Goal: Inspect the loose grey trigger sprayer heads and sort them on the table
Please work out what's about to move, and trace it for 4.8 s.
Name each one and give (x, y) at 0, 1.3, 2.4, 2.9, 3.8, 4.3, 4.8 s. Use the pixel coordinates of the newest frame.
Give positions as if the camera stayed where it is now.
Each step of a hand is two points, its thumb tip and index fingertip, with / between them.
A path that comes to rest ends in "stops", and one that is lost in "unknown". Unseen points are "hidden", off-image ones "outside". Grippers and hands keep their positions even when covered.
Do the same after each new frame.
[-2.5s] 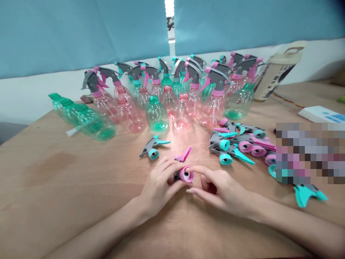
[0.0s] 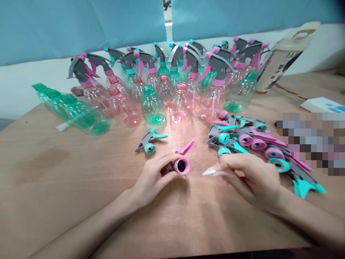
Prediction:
grey sprayer head with pink collar: (179, 163) (188, 172) (187, 172) (187, 172) (187, 173) (189, 175) (187, 170)
white round gasket: (209, 172) (192, 178) (191, 178) (191, 178) (191, 178) (191, 177) (190, 175)
left hand: (184, 174)/(187, 165) (192, 187)/(196, 172) (194, 186)/(195, 171) (193, 185)/(195, 173) (195, 186)/(195, 176) (194, 187)/(197, 177) (191, 182)/(194, 169)
right hand: (214, 170)/(209, 177) (200, 182)/(195, 184) (203, 179)/(196, 180) (202, 179)/(197, 179) (198, 180)/(194, 178) (198, 181)/(192, 179) (199, 177)/(195, 175)

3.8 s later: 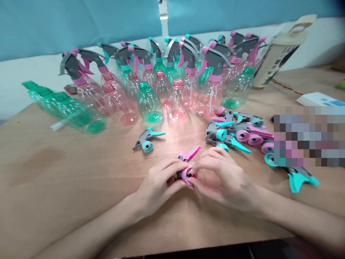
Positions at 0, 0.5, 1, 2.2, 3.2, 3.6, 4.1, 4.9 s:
grey sprayer head with pink collar: (185, 169) (186, 171) (184, 167) (181, 170) (256, 161) (262, 176) (254, 174) hidden
left hand: (192, 182)/(193, 172) (191, 183)/(194, 173) (189, 178)/(192, 165) (186, 180)/(189, 171) (262, 180)/(273, 172) (254, 178)/(274, 180) (246, 164)/(249, 161) (139, 153)/(148, 143)
right hand: (195, 176)/(191, 174) (195, 177)/(189, 175) (196, 173)/(192, 171) (194, 178)/(188, 179) (302, 164)/(301, 159) (267, 188)/(266, 170) (261, 187)/(251, 178) (209, 167)/(206, 138)

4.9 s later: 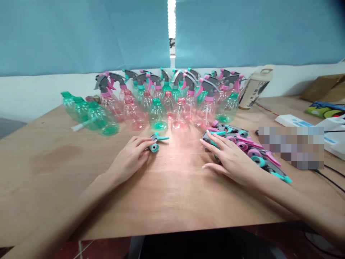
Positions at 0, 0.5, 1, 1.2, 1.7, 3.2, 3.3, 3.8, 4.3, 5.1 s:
grey sprayer head with teal collar: (154, 142) (168, 151) (178, 161) (175, 157) (176, 158) (175, 156) (176, 157) (178, 157) stops
left hand: (149, 150)/(157, 143) (173, 162)/(177, 151) (183, 170)/(185, 156) (182, 166)/(180, 152) (181, 165)/(180, 158) (177, 164)/(182, 154) (177, 165)/(182, 153) (178, 164)/(184, 155) (179, 166)/(183, 157) (184, 172)/(185, 164)
right hand: (205, 165)/(203, 141) (207, 158)/(211, 148) (190, 152)/(188, 152) (190, 159)/(187, 157) (186, 165)/(180, 159) (182, 166)/(178, 162) (182, 166)/(179, 163) (183, 167)/(181, 160) (183, 169)/(180, 160) (185, 165)/(183, 165)

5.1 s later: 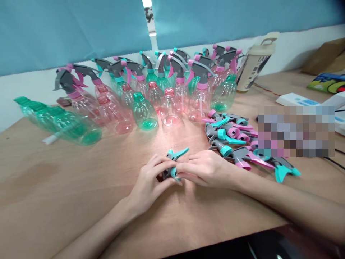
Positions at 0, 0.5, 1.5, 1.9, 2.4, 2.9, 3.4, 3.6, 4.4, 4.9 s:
grey sprayer head with teal collar: (172, 167) (175, 170) (167, 158) (165, 156) (161, 152) (173, 163) (175, 166) (175, 166) (173, 168) (173, 169)
white round gasket: hidden hidden hidden (179, 166) (176, 164) (181, 166) (178, 170) (178, 171) (178, 172) (177, 173)
left hand: (180, 181)/(181, 171) (183, 181)/(184, 170) (172, 169)/(171, 160) (170, 167)/(170, 157) (166, 162)/(165, 151) (176, 175)/(178, 161) (179, 180)/(180, 164) stops
right hand: (180, 176)/(178, 174) (185, 173)/(182, 179) (189, 168)/(188, 174) (185, 169)/(187, 166) (181, 167)/(178, 168) (182, 160)/(180, 166) (186, 164)/(187, 159) (190, 170)/(187, 156) (187, 175)/(179, 148) (188, 178)/(181, 150)

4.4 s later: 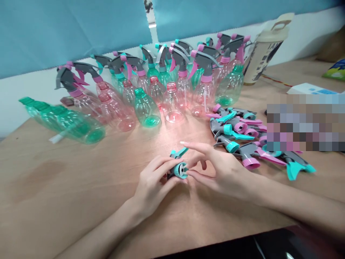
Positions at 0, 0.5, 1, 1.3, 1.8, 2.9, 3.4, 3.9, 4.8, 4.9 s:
grey sprayer head with teal collar: (178, 165) (178, 167) (180, 168) (178, 168) (181, 169) (180, 166) (181, 166) (232, 137) (240, 131) (238, 131)
left hand: (183, 176)/(185, 162) (183, 177)/(185, 164) (186, 181)/(187, 166) (186, 179)/(186, 164) (187, 179)/(189, 167) (185, 175)/(189, 159) (188, 175)/(186, 161) (237, 151)/(243, 136) (251, 132)/(241, 115) (244, 134)/(234, 120)
right hand: (192, 173)/(184, 145) (193, 176)/(185, 147) (192, 178)/(184, 151) (192, 175)/(180, 153) (189, 176)/(181, 160) (189, 169)/(191, 162) (200, 170)/(192, 162) (312, 183)/(298, 168) (248, 155)/(249, 117) (244, 152)/(244, 116)

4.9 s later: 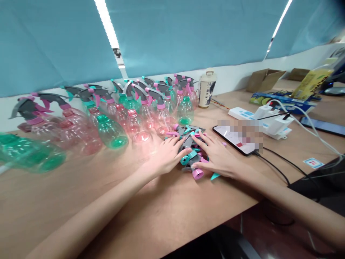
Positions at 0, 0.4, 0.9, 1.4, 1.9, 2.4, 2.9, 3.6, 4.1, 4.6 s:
grey sprayer head with teal collar: hidden (182, 154) (180, 156) (175, 162) (150, 192) (134, 193) (137, 180) (131, 180) (134, 182) (137, 183)
grey sprayer head with teal collar: hidden hidden (160, 153) (153, 153) (151, 154) hidden hidden (170, 157) stops
left hand: (190, 151)/(187, 139) (178, 152)/(178, 146) (194, 181)/(195, 163) (175, 170)/(187, 161) (156, 205)/(159, 189) (141, 204)/(143, 190) (144, 191)/(143, 178) (139, 189)/(139, 179) (140, 191)/(143, 178) (140, 191)/(145, 177)
right hand: (192, 167)/(192, 137) (190, 156)/(193, 135) (191, 156)/(186, 139) (193, 152)/(193, 139) (160, 175)/(153, 159) (156, 167)/(163, 164) (141, 176)/(140, 175) (139, 191)/(135, 185) (138, 194)/(137, 187) (138, 200)/(135, 192)

